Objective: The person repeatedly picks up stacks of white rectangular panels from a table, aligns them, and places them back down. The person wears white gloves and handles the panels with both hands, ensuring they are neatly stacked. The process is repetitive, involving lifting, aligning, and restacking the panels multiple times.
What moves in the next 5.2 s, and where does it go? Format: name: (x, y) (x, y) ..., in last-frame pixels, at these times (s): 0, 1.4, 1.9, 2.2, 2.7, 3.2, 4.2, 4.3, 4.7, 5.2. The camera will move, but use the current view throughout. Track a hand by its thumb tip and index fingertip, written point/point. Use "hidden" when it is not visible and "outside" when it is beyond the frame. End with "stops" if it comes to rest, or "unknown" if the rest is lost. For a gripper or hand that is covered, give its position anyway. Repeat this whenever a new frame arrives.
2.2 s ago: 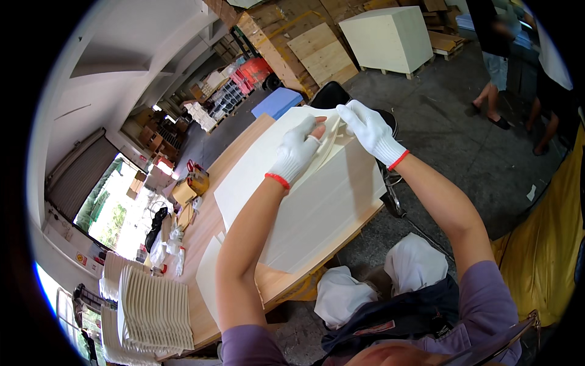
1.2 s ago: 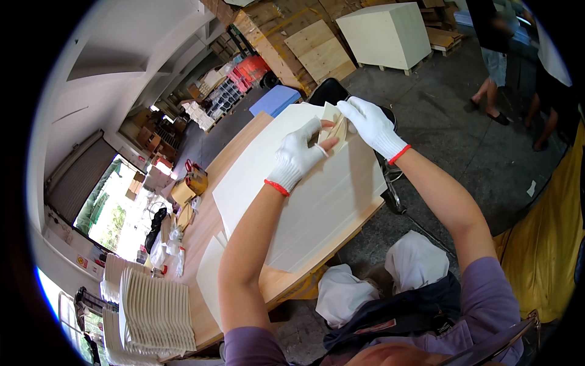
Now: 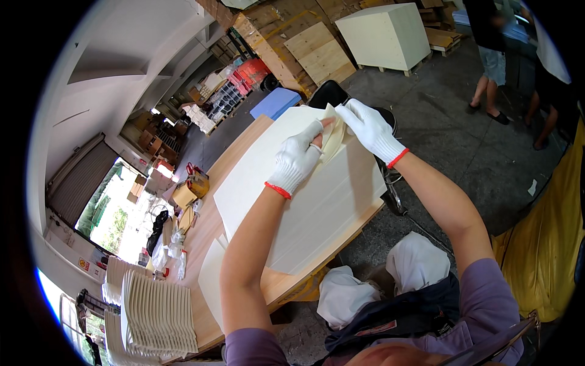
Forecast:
left hand: (324, 138)/(328, 128) (331, 137)/(326, 121) (333, 142)/(329, 122) (319, 135)/(329, 126) (328, 137)/(330, 129) (328, 138)/(329, 125) (324, 135)/(334, 128) (325, 136)/(334, 129) (336, 145)/(333, 129) (333, 146)/(334, 128)
right hand: (340, 107)/(348, 120) (342, 109)/(348, 120) (343, 109)/(350, 119) (349, 128)/(361, 122) (342, 108)/(345, 116) (340, 109)/(349, 121) (345, 123)/(352, 119) (340, 117)/(344, 118) (343, 111)/(351, 121) (343, 110)/(350, 122)

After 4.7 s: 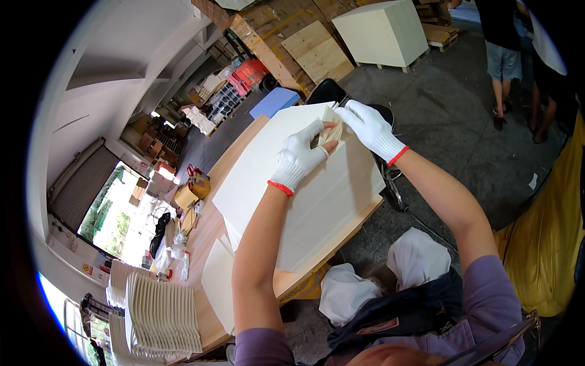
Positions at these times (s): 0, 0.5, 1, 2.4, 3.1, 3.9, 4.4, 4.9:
left hand: (334, 143)/(330, 127) (331, 144)/(331, 126) (325, 149)/(325, 133) (326, 139)/(327, 128) (323, 135)/(329, 125) (333, 140)/(332, 128) (330, 148)/(334, 128) (329, 207)/(322, 189)
right hand: (340, 109)/(348, 118) (340, 108)/(348, 120) (345, 129)/(363, 129) (340, 109)/(347, 118) (341, 108)/(348, 119) (342, 109)/(351, 119) (343, 106)/(353, 113) (302, 144)/(297, 146)

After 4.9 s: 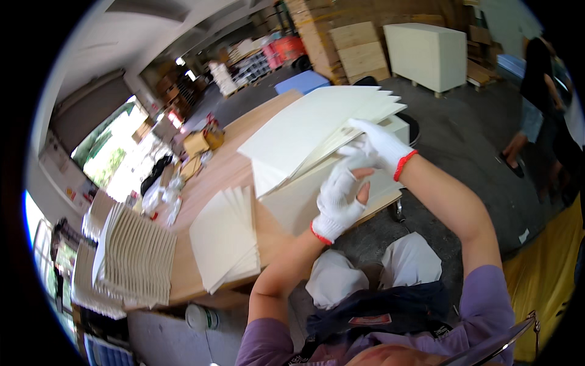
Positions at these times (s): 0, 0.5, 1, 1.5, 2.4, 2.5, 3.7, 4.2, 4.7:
batch of white panels: (309, 126) (331, 155) (226, 208) (214, 236) (216, 229) stops
batch of white panels: hidden hidden hidden (326, 136) (326, 136) (326, 136) (313, 129) stops
left hand: (362, 181)/(363, 162) (271, 201)/(308, 189) (231, 266)/(222, 251) (219, 262)/(217, 259) (238, 284)/(235, 273) (244, 277)/(240, 267) (355, 127)/(359, 123) (362, 126)/(367, 116) (373, 133)/(369, 116)
right hand: (352, 118)/(343, 120) (416, 136)/(407, 133) (329, 156)/(320, 156) (241, 236)/(247, 242) (311, 256)/(309, 264) (323, 252)/(321, 259) (386, 124)/(407, 126) (389, 97)/(393, 115) (397, 100)/(394, 112)

